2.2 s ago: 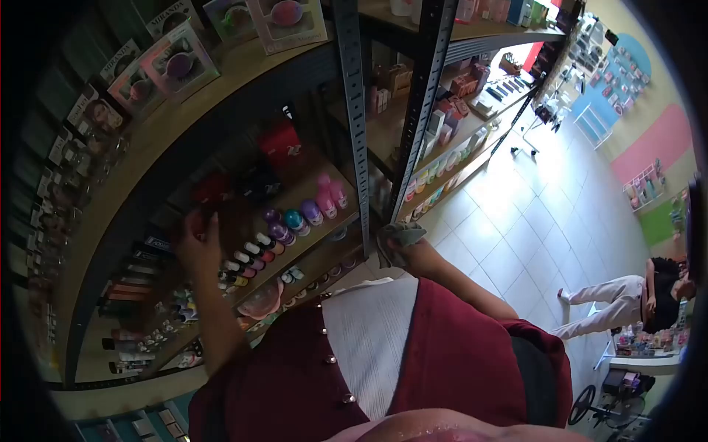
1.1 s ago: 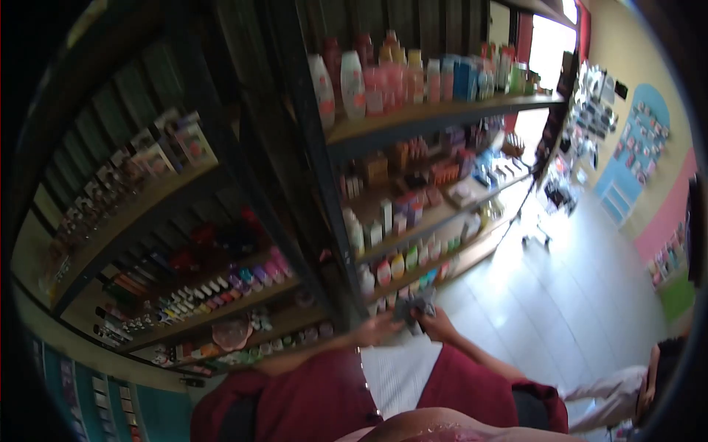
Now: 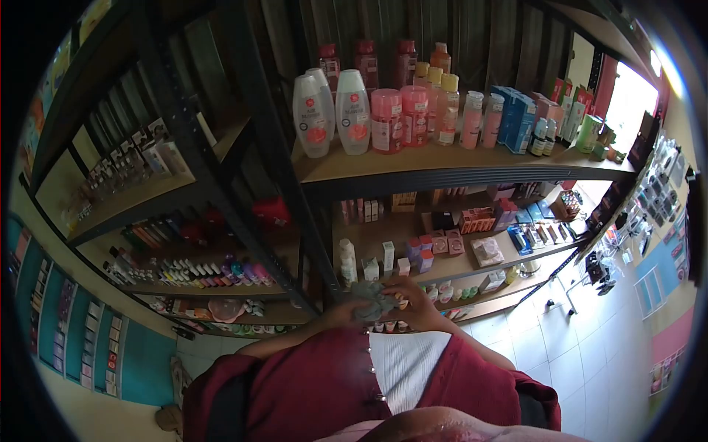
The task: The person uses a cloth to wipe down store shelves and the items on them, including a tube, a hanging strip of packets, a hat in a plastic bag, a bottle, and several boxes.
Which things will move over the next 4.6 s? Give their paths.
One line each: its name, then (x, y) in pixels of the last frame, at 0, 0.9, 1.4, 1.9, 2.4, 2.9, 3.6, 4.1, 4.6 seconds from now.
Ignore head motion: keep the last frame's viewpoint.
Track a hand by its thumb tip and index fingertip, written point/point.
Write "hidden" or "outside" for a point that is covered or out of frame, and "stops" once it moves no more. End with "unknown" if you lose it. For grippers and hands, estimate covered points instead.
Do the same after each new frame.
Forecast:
gray cloth: (373, 302) (355, 176) (389, 185) (387, 184) (365, 199) (437, 193) (461, 187) (514, 188) (496, 189)
left hand: (366, 318)/(371, 303) (349, 182)/(354, 155) (373, 198)/(391, 160) (370, 192)/(382, 156) (367, 213)/(364, 181) (437, 215)/(457, 185) (464, 205)/(466, 173) (514, 208)/(532, 183) (494, 210)/(511, 182)
right hand: (385, 319)/(383, 294) (494, 227)/(474, 203) (533, 206)/(507, 182) (520, 212)/(497, 186) (529, 202)/(504, 180) (529, 199)/(507, 181) (566, 190)/(551, 179) stops

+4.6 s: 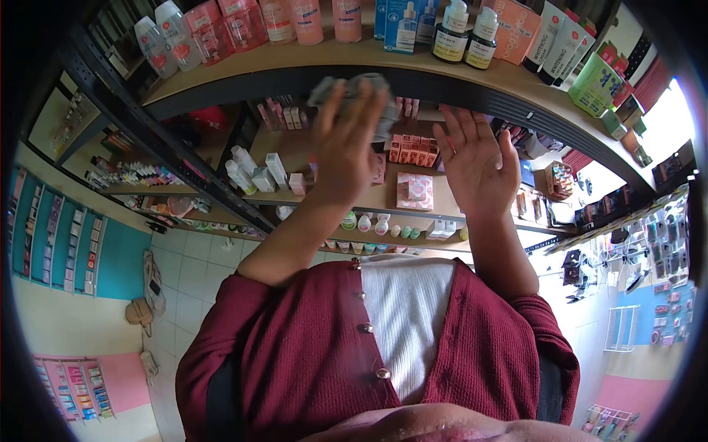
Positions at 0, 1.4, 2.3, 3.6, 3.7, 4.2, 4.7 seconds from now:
gray cloth: (356, 103) (220, 129) (372, 224) (318, 271) (317, 271) (314, 269) (334, 227)
left hand: (355, 134)/(382, 94) (213, 147)/(217, 114) (357, 224)/(378, 217) (317, 281)/(321, 264) (316, 282)/(320, 266) (311, 279)/(317, 262) (318, 232)/(329, 213)
right hand: (504, 131)/(479, 109) (515, 144)/(496, 113) (468, 149)/(450, 123) (366, 180)/(384, 154) (366, 180)/(383, 156) (365, 183)/(373, 160) (357, 221)/(357, 195)

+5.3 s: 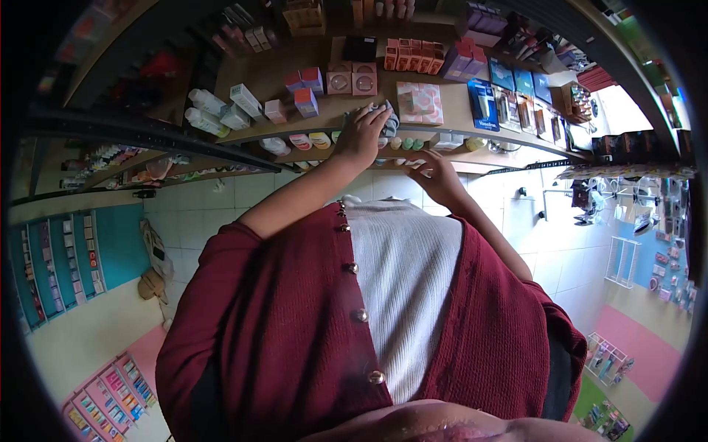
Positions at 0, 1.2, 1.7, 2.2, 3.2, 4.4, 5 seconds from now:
gray cloth: (378, 119) (365, 130) (372, 162) (391, 169) (375, 135) (323, 125) (312, 112)
blue Vaseline tube packs: (482, 105) (482, 105) (483, 115) (480, 136) (397, 178) (369, 138) (371, 139)
left hand: (372, 130)/(388, 110) (356, 144)/(376, 127) (363, 172)/(378, 151) (387, 165)/(389, 136) (362, 163)/(401, 156) (312, 145)/(323, 115) (314, 120)/(315, 96)
right hand: (408, 173)/(408, 160) (482, 128)/(472, 143) (484, 141)/(480, 142) (485, 152)/(473, 149) (410, 182)/(392, 154) (387, 170)/(367, 146) (393, 165)/(377, 138)

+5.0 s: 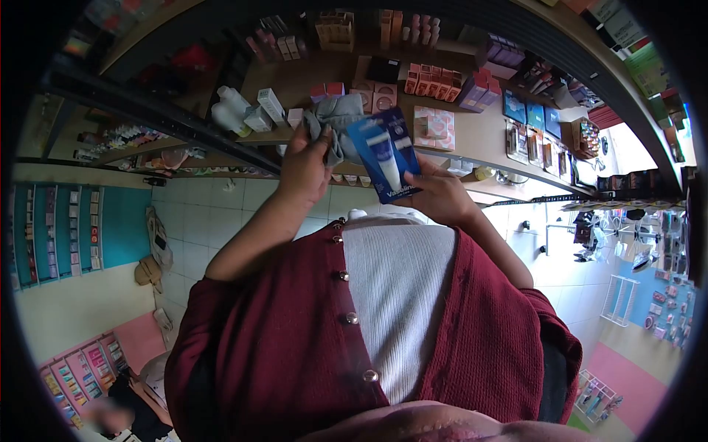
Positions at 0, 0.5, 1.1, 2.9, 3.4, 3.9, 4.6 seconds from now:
gray cloth: (334, 124) (404, 172) (410, 182) (371, 141) (415, 169) (396, 145) hidden
blue Vaseline tube packs: (386, 156) (421, 151) (422, 150) (429, 166) (434, 154) (402, 191) (359, 180)
left hand: (335, 132)/(339, 109) (390, 186)/(410, 154) (397, 212)/(429, 202) (372, 159)/(380, 140) (396, 193)/(439, 189) (400, 187)/(429, 165) (366, 179)/(377, 168)
right hand: (403, 182)/(391, 156) (417, 158)/(385, 140) (434, 135)/(396, 123) (445, 155)/(428, 146) (416, 187)/(404, 143) (400, 197)/(385, 170) (363, 196)/(371, 143)

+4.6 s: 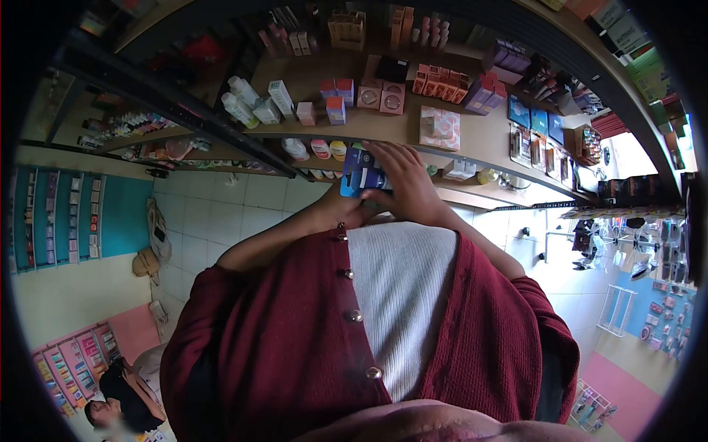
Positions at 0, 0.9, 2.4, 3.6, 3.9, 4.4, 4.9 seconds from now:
gray cloth: hidden (441, 162) (429, 209) (431, 201) (432, 200) (430, 204) (438, 183)
blue Vaseline tube packs: (366, 172) (431, 176) (494, 137) (507, 115) (511, 115) (498, 122) (497, 125)
left hand: (373, 173)/(384, 163) (417, 194)/(451, 194) (419, 218)/(438, 205) (418, 204)/(440, 197) (420, 206)/(440, 198) (420, 207)/(439, 199) (419, 182)/(445, 171)
right hand: (370, 189)/(380, 137) (431, 202)/(419, 160) (493, 145)/(513, 136) (504, 126)/(514, 124) (507, 121)/(518, 123) (496, 121)/(507, 124) (499, 121)/(509, 123)

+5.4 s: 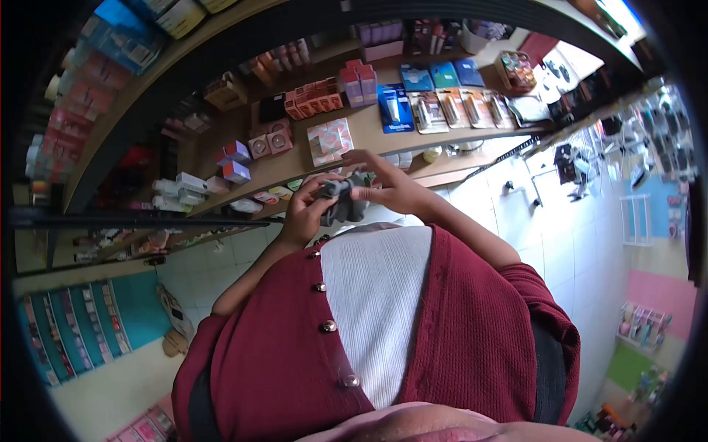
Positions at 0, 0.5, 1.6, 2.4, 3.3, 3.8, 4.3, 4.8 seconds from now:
gray cloth: (343, 200) (396, 196) (466, 172) (585, 142) (602, 164) (646, 154) hidden (633, 123)
hanging strip of Posh packets: hidden hidden (622, 104) (622, 104) (597, 122) (579, 67) (635, 101) (606, 80)
left hand: (332, 200)/(339, 180) (358, 205)/(358, 176) (470, 165)/(467, 155) (586, 147)/(591, 137) (597, 165)/(608, 148) (643, 145)/(655, 135) unknown
right hand: (353, 188)/(351, 159) (392, 195)/(390, 176) (534, 165)/(534, 145) (585, 139)/(585, 124) (595, 143)/(582, 146) (584, 141)/(570, 143) stops

